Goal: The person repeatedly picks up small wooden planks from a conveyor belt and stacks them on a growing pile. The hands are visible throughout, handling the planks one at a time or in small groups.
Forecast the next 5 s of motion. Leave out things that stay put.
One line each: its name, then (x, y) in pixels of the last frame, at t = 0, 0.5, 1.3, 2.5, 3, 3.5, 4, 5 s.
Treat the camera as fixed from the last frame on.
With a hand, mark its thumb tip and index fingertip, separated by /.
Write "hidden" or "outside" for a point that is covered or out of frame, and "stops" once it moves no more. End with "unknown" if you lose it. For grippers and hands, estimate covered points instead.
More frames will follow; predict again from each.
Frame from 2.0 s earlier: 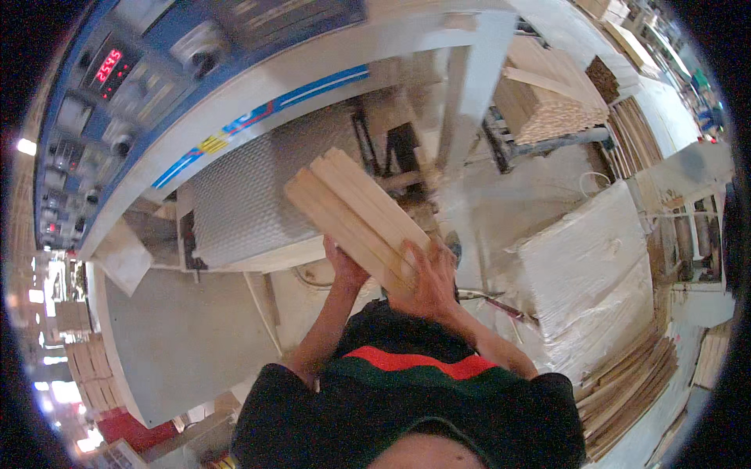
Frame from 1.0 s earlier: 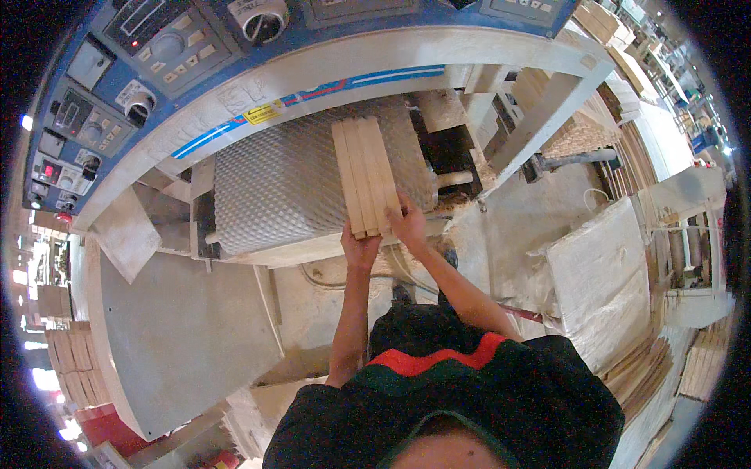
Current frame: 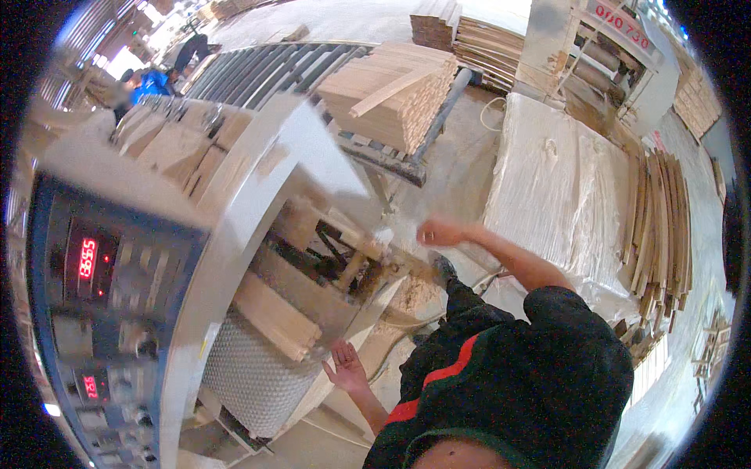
single light wooden slat: (391, 89) (379, 102) hidden hidden hidden hidden hidden hidden
bundle of light wooden slats: hidden hidden (377, 80) (453, 133) (358, 339) (287, 328) (277, 324) (260, 301)
left hand: (320, 364)/(333, 345) (404, 265)/(419, 267) (353, 112)/(365, 116) (438, 158)/(410, 152) (373, 340)/(364, 305) (310, 362)/(313, 340) (314, 360)/(315, 342) (421, 238)/(423, 236)
right hand: (423, 242)/(417, 240) (413, 89)/(401, 80) (381, 88)/(386, 78) (516, 163)/(489, 157) (441, 359)/(396, 314) (299, 366)/(293, 327) (284, 357)/(282, 321) (429, 149)/(436, 138)

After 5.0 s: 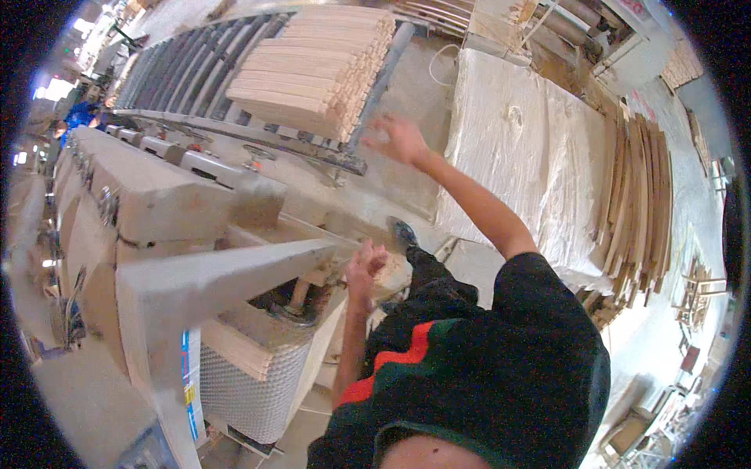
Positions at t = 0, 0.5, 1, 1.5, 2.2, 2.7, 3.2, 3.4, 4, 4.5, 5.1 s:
bundle of light wooden slats: hidden (314, 53) (310, 55) (303, 55) (384, 15) (363, 362) (269, 349) (264, 343) (245, 336) (238, 336) (224, 321)
left hand: (371, 250)/(374, 241) (303, 130)/(303, 133) (295, 118)/(298, 116) (289, 130)/(293, 124) (327, 133)/(307, 131) (399, 352)/(372, 306) (286, 378)/(282, 352) (296, 378)/(292, 353) (281, 375)/(278, 352) (294, 363)/(298, 345) (374, 275)/(382, 273)
right hand: (371, 143)/(378, 126) (351, 82)/(334, 49) (352, 73)/(332, 39) (317, 75)/(311, 34) (438, 56)/(410, 43) (458, 343)/(384, 313) (289, 382)/(269, 343) (280, 376)/(264, 342) (258, 366)/(247, 336) (266, 365)/(253, 341) (385, 168)/(383, 142)

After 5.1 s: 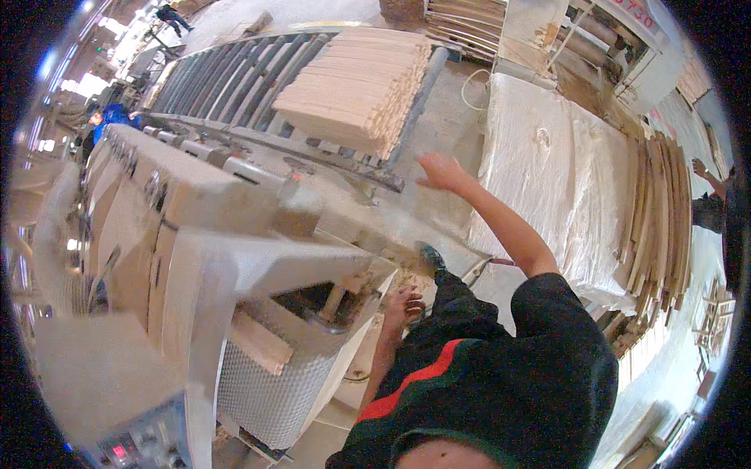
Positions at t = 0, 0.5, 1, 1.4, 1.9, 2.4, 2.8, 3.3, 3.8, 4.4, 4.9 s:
bundle of light wooden slats: hidden (343, 79) (341, 73) (341, 75) (361, 66) (404, 235) (326, 380) (284, 350) (272, 344) (269, 338) (248, 335)
left hand: (405, 289)/(412, 288) (377, 251)/(382, 253) (351, 170)/(353, 171) (338, 152)/(339, 155) (348, 157)/(353, 155) (395, 264)/(379, 216) (307, 401)/(308, 366) (313, 386)/(314, 360) (298, 370)/(297, 348) (292, 371)/(287, 362) (352, 336)/(356, 331)
right hand: (416, 186)/(415, 162) (387, 110)/(370, 91) (391, 100)/(373, 82) (369, 100)/(362, 65) (386, 83)/(390, 66) (516, 275)/(472, 214) (396, 399)/(363, 364) (305, 380)/(298, 346) (296, 373)/(288, 341) (301, 371)/(294, 350) (402, 126)/(400, 104)

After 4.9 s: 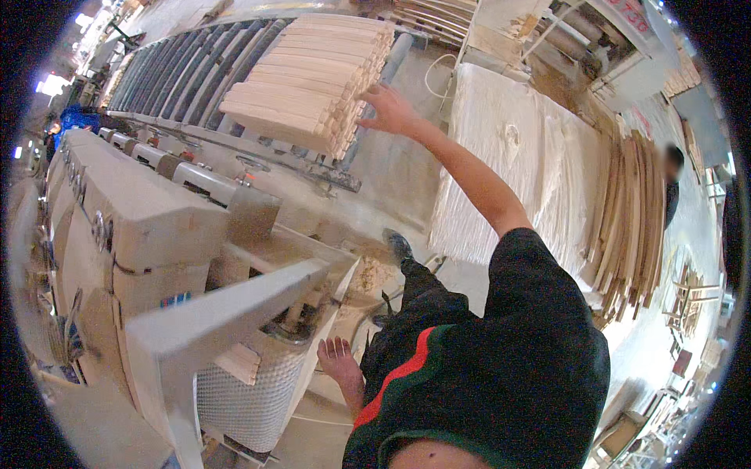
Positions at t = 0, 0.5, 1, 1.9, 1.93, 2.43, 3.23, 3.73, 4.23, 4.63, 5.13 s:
bundle of light wooden slats: (307, 76) (296, 71) (287, 68) (363, 398) (356, 402) (253, 368) (235, 359) (231, 354) stops
left hand: (317, 347)/(321, 339) (328, 321)/(330, 316) (332, 304)/(336, 301) (362, 407)/(325, 371) (348, 409)/(322, 376) (281, 395)/(279, 370) (301, 404)/(306, 371) (324, 358)/(337, 346) (333, 286)/(339, 274) (332, 251)/(338, 241) (302, 135)/(290, 141)
right hand: (357, 126)/(356, 101) (347, 103)/(330, 76) (320, 97)/(312, 61) (447, 377)/(392, 357) (433, 388)/(382, 366) (284, 398)/(270, 365) (260, 389)/(249, 358) (388, 276)/(390, 255) (286, 134)/(289, 94) (292, 119)/(296, 86) (323, 87)/(325, 58)

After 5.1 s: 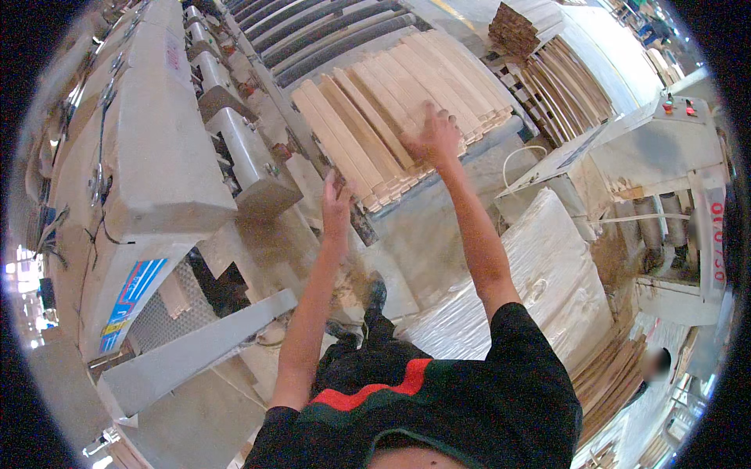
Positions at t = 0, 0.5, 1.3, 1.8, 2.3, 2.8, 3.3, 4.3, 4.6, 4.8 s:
bundle of light wooden slats: (393, 111) (389, 110) (392, 106) (404, 107) (423, 292) (227, 367) (202, 315) (178, 302) stops
left hand: (352, 182)/(340, 172) (364, 152)/(321, 149) (367, 148)/(322, 145) (364, 149)/(326, 145) (381, 355)/(356, 281) (209, 379)/(224, 350) (211, 358)/(221, 343) (236, 362)/(249, 356) (277, 356)/(288, 350) (319, 310)/(328, 304)
right hand: (407, 137)/(430, 106) (377, 150)/(392, 135) (395, 142)/(405, 128) (406, 154)/(439, 117) (457, 354)/(448, 326) (258, 417)/(251, 369) (200, 350)/(208, 325) (244, 395)/(249, 389) (340, 288)/(357, 280) (348, 172)/(375, 157)

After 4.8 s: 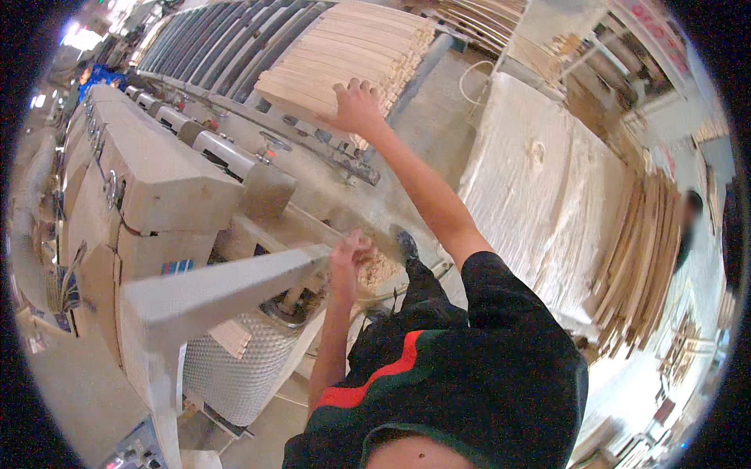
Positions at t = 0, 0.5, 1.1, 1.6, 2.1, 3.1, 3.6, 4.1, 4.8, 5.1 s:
bundle of light wooden slats: hidden (300, 97) (303, 97) (321, 104) (321, 97) (400, 334) (245, 354) (223, 335) stops
single light wooden slat: hidden hidden hidden (353, 83) (328, 80) hidden hidden hidden hidden hidden
left hand: (353, 238)/(359, 234) (337, 99)/(301, 113) (290, 110)/(306, 108) (295, 115)/(306, 107) (291, 118)/(305, 109) (431, 358)/(383, 305) (254, 364)/(261, 338) (274, 383)/(288, 354) (339, 323)/(349, 312) (364, 265)/(369, 256)
right hand: (327, 107)/(343, 87) (354, 101)/(362, 96) (323, 116)/(339, 94) (393, 102)/(395, 91) (335, 106)/(349, 80) (462, 383)/(434, 321) (263, 381)/(261, 341) (240, 350)/(237, 317) (345, 270)/(351, 262) (346, 146)/(364, 102)

